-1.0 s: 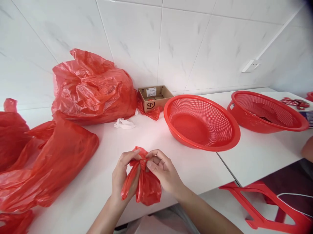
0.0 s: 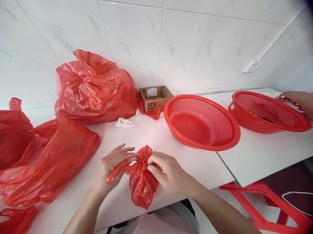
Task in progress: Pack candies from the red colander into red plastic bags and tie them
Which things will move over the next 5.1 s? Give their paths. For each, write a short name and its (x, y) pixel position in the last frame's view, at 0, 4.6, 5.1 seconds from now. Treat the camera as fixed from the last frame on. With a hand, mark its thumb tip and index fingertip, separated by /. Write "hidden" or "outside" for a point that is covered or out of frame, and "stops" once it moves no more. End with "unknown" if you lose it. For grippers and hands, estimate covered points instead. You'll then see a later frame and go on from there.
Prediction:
left hand: (132, 161)/(138, 159) (41, 132)/(39, 134) unknown
right hand: (151, 167)/(152, 171) (136, 174)/(128, 178) (135, 178)/(129, 182)

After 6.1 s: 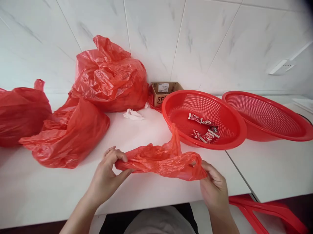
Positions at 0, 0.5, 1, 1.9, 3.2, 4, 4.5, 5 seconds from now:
red plastic bag with handles: (162, 161) (161, 175) (167, 152) (160, 166) (159, 184) (162, 168) (163, 168) (165, 171)
red candy packet with white dots: (198, 136) (198, 136) (198, 136) (198, 136) (196, 134) (166, 155) (162, 155) (156, 161)
left hand: (128, 164)/(123, 164) (157, 170)/(156, 161) (149, 157)/(146, 156) unknown
right hand: (198, 171)/(194, 167) (188, 182)/(183, 200) (216, 181)/(212, 180) (184, 172)/(178, 159) (198, 131)/(200, 130) (167, 162)/(163, 152) (161, 157)/(162, 154) (159, 154)/(157, 158)

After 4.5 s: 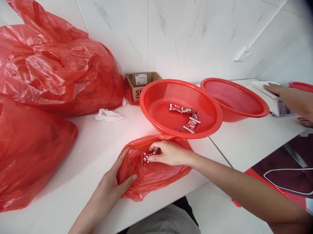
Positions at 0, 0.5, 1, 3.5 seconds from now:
red candy packet with white dots: (150, 157) (143, 165) (151, 156) (151, 156)
dark brown candy packet: (195, 116) (195, 116) hidden (176, 117)
left hand: (135, 170)/(127, 148) (136, 166)/(131, 150) (135, 172)/(134, 154) (105, 169)/(99, 158)
right hand: (149, 159)/(149, 155) (145, 157)/(144, 162) (185, 121)/(178, 115) (180, 119)/(173, 112)

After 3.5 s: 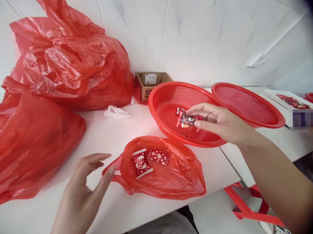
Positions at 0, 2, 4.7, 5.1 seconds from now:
red plastic bag with handles: (161, 169) hidden (149, 172) (148, 172)
dark brown candy packet: (189, 120) (154, 149) stops
flat dark red candy packet: hidden (167, 154) (149, 181) (149, 181)
right hand: (194, 123)/(186, 115) (180, 144)/(173, 141) (171, 140)/(156, 127) (191, 142)/(187, 139)

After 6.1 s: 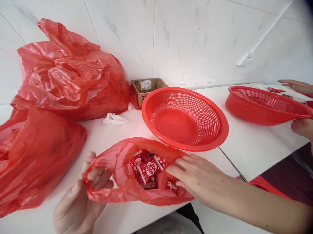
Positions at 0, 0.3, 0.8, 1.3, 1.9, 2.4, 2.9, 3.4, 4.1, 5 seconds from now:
red plastic bag with handles: (144, 173) (149, 175) (152, 175) (139, 181) (143, 181) hidden hidden (138, 213) (146, 195) (152, 180)
right hand: (180, 177)/(170, 176) (194, 173)/(186, 168) (195, 169)/(190, 156) (231, 140)/(222, 148) (215, 147)/(208, 151) (226, 113)/(224, 119) unknown

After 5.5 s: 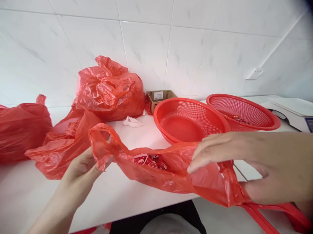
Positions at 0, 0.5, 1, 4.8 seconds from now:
red plastic bag with handles: (149, 166) (139, 166) (146, 168) (131, 137)
red plastic bag with handles: (215, 179) (220, 225) (220, 225) (152, 167)
left hand: (112, 156)/(116, 147) (109, 150)/(118, 143) (137, 159)/(137, 161) (115, 167)/(114, 163)
right hand: (231, 177)/(193, 174) (168, 185)/(145, 165) (123, 123)/(122, 129) (197, 160)/(199, 160)

